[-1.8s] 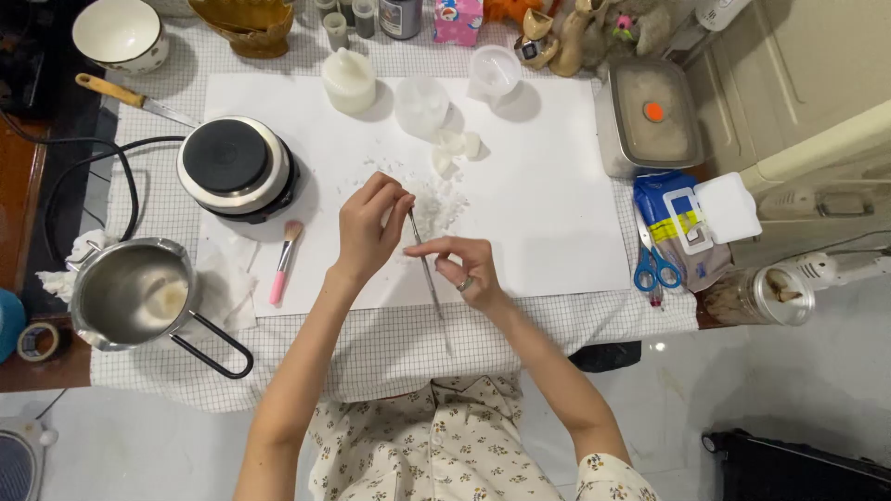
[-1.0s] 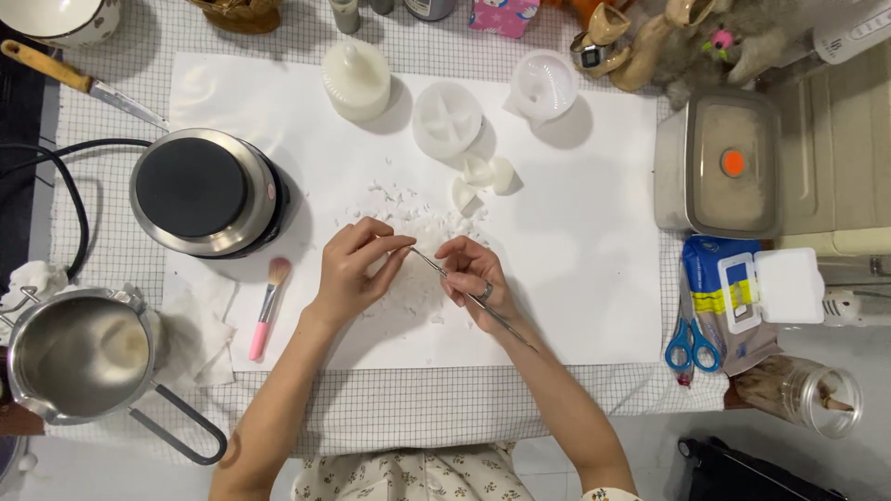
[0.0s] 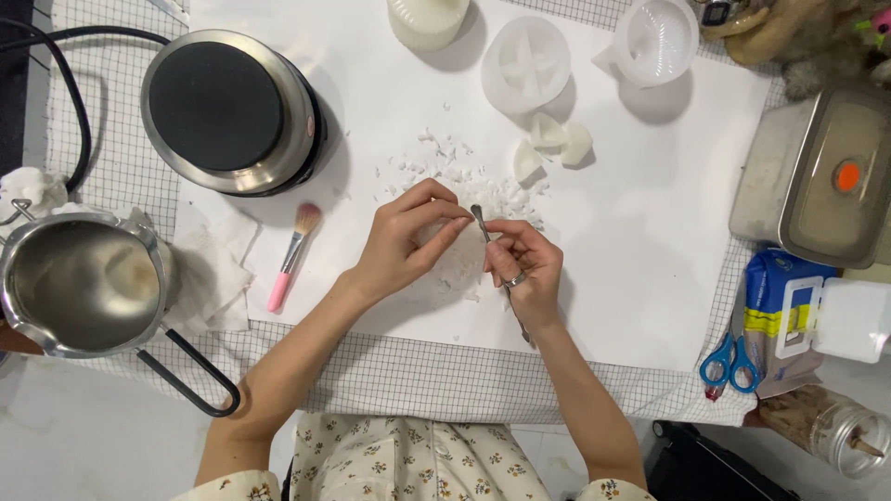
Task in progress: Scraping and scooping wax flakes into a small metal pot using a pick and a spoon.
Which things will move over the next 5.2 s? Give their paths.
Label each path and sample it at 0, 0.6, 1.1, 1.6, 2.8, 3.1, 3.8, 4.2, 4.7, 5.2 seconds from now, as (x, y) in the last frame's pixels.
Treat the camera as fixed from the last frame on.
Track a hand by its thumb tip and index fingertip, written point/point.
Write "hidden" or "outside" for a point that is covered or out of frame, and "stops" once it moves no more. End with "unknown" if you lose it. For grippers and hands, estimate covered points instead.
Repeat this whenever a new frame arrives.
thin metal pick: (503, 277) (498, 291) (514, 285) (529, 275) (517, 272) (518, 263) (511, 272) (511, 276) stops
white wax wedge: hidden hidden (428, 237) hidden (475, 230) (462, 216) (469, 236) (462, 226) (458, 243) (469, 247)
left hand: (464, 215)/(469, 219) (454, 205)/(464, 210) (470, 224)/(462, 241) (459, 215)/(480, 232) (487, 250)/(498, 210) (476, 242)/(472, 184) (484, 255)/(490, 219) (478, 244)/(471, 207) (469, 251)/(488, 220) (490, 266)/(501, 219)
right hand: (491, 244)/(485, 226) (483, 260)/(469, 226) (490, 247)/(492, 272) (515, 234)/(497, 240) (491, 238)/(491, 251) (504, 243)/(497, 254) (486, 247)/(483, 255) (485, 252)/(484, 253) (490, 259)/(475, 261) (488, 255)/(478, 261)

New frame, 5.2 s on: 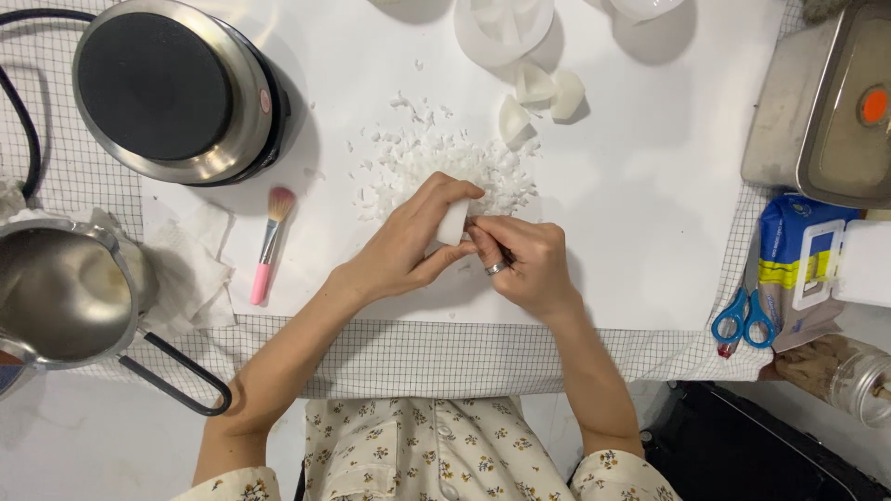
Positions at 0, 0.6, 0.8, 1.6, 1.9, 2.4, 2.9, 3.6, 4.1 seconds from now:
white wax wedge: (452, 221) (456, 215) (447, 212) (436, 211) (429, 200) (435, 216) (435, 220) stops
left hand: (478, 240)/(485, 188) (475, 235)/(491, 183) (471, 227)/(478, 187) (472, 223)/(459, 196) (471, 226)/(448, 175) (471, 225)/(463, 200) (467, 225)/(463, 206) (460, 228)/(476, 213) (464, 225)/(461, 212)
right hand: (475, 228)/(466, 235) (470, 235)/(466, 245) (472, 230)/(470, 242) (467, 237)/(462, 237) stops

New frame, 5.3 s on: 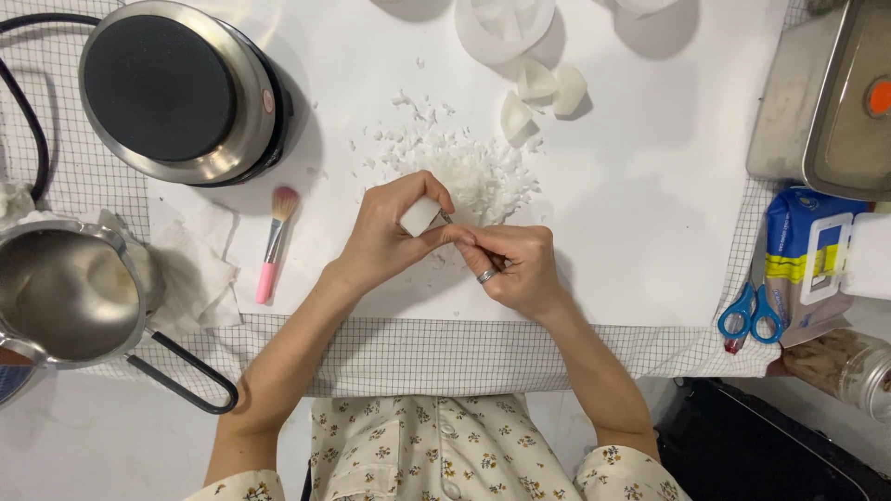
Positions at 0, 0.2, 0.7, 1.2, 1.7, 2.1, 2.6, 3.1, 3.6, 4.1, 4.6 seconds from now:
thin metal pick: (494, 259) (495, 259) (494, 258) (496, 259) (496, 259) (458, 236) (436, 257) (438, 254) (457, 244) (438, 253) (482, 272)
white wax wedge: (420, 216) (437, 223) (434, 213) (418, 200) (421, 204) (441, 216) (433, 234) (442, 229) (436, 220) (443, 221) (431, 216)
left hand: (470, 228)/(452, 207) (469, 238)/(466, 222) (473, 226)/(458, 208) (458, 236)/(447, 203) (409, 170)/(445, 213) (431, 216)/(453, 217) (406, 213)/(455, 248) (418, 212)/(446, 237) (405, 205)/(455, 208) (427, 221)/(458, 228) (422, 190)/(460, 218)
right hand: (463, 237)/(448, 231) (462, 241)/(447, 233) (469, 237)/(458, 230) (465, 238)/(454, 231) (463, 236)/(456, 234) (453, 240)/(452, 236) (444, 260)/(440, 264) (446, 259)/(446, 266) (458, 247)/(456, 241) (450, 255)/(440, 257) (446, 262)/(435, 253)

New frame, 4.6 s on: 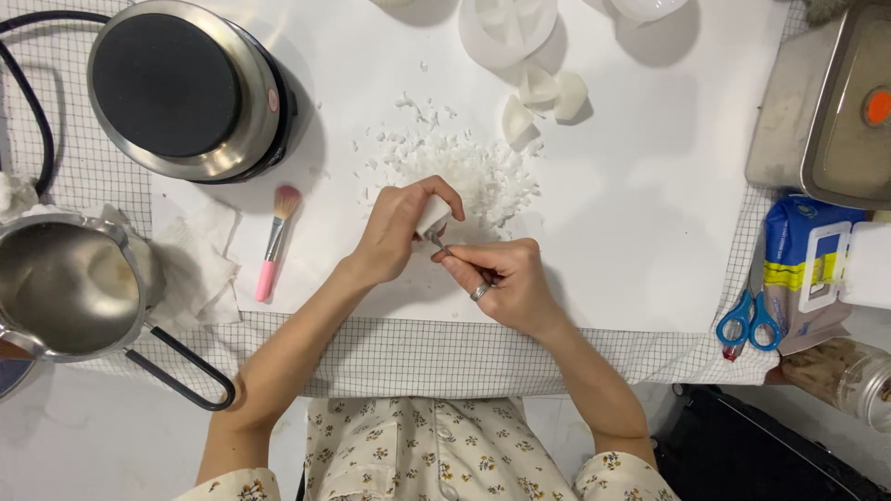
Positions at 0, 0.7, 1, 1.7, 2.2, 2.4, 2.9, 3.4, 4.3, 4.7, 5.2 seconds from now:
thin metal pick: (482, 273) (481, 265) (502, 265) (497, 266) (495, 257) (503, 263) (505, 259) (490, 256) (558, 209) (598, 205) (598, 205)
white wax wedge: (433, 216) (444, 215) (455, 213) (421, 204) (448, 221) (447, 221) (422, 222) hidden hidden hidden hidden
left hand: (424, 190)/(462, 219) (428, 192)/(459, 217) (440, 190)/(468, 213) (416, 171)/(438, 186) (439, 194)/(464, 220) (439, 188)/(467, 224) (466, 225)/(469, 202) (445, 193)/(444, 198) (396, 181)/(418, 180) (359, 152)/(375, 135) (346, 164)/(364, 144)
right hand: (446, 262)/(436, 253) (447, 258)/(436, 251) (464, 239)/(456, 231) (466, 237)/(458, 235) (460, 244)/(451, 250) (464, 241)/(457, 243) (472, 230)/(467, 236) (462, 227)/(461, 226) (539, 181)/(539, 165) (602, 170)/(621, 149) (508, 169)/(531, 110)

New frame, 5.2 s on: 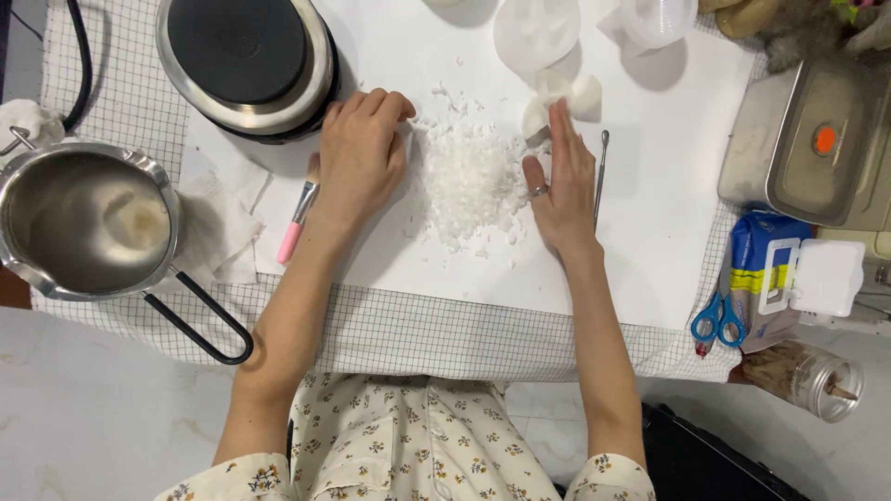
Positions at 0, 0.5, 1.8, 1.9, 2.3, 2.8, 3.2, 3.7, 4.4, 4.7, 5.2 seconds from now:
white wax wedge: hidden hidden (486, 185) (518, 167) (536, 155) (557, 142) (572, 132) stops
white wax wedge: (535, 121) (535, 124) (552, 197) (577, 173) (594, 124) (595, 149) (576, 175) hidden hidden hidden hidden
left hand: (386, 136)/(405, 120) (410, 137)/(416, 109) (490, 190)/(509, 160) (515, 188)/(539, 140) (557, 139)/(579, 104) (577, 168)/(587, 141) (572, 166)/(571, 166) (584, 116)/(607, 90) (501, 74)/outside (448, 142)/(460, 115) (444, 145)/(460, 137)
right hand: (530, 157)/(554, 108) (512, 141)/(549, 111) (539, 203)/(548, 186) (561, 175)/(571, 159) (618, 118)/(608, 104) (611, 124)/(606, 124) (593, 128)/(587, 140) (549, 222)/(580, 130) outside outside outside

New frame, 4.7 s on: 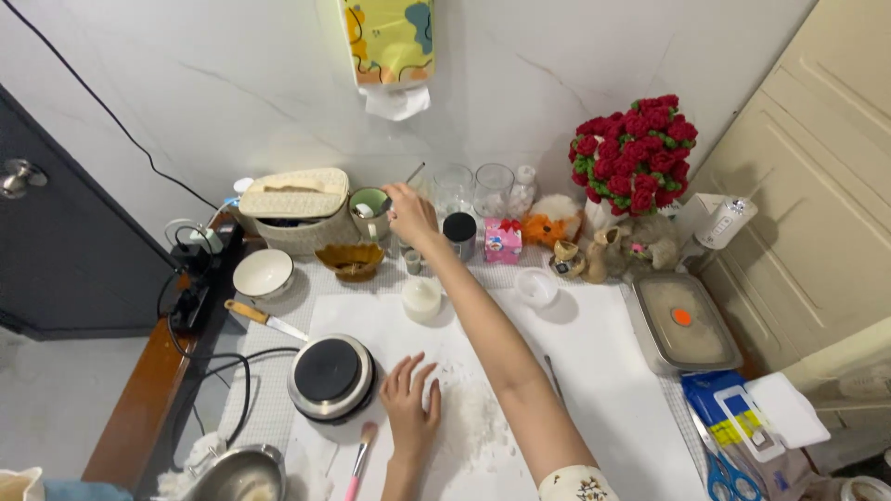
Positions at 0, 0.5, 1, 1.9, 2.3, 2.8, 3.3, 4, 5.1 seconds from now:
pink-handled brush: (359, 462) (359, 462) (359, 462) (359, 462) (382, 463) (419, 342) (395, 368) (379, 497) (395, 426)
small steel pot with black handle: (237, 484) (237, 484) (237, 484) (237, 484) (237, 484) (240, 481) (293, 423) (289, 438) (318, 479)
stained white tissue: (309, 481) (309, 481) (309, 481) (309, 481) (309, 481) (309, 481) (326, 371) (333, 386) (249, 483)
left hand: (434, 383)/(436, 367) (432, 385)/(438, 378) (440, 401)/(446, 391) outside outside outside outside outside outside
right hand: (395, 215)/(382, 190) (391, 198)/(384, 200) (444, 223)/(450, 226) (362, 445)/(344, 440) (367, 465)/(375, 464) (418, 346)/(415, 344) (396, 367)/(391, 376) (321, 485)/(327, 492) (381, 413)/(383, 428)

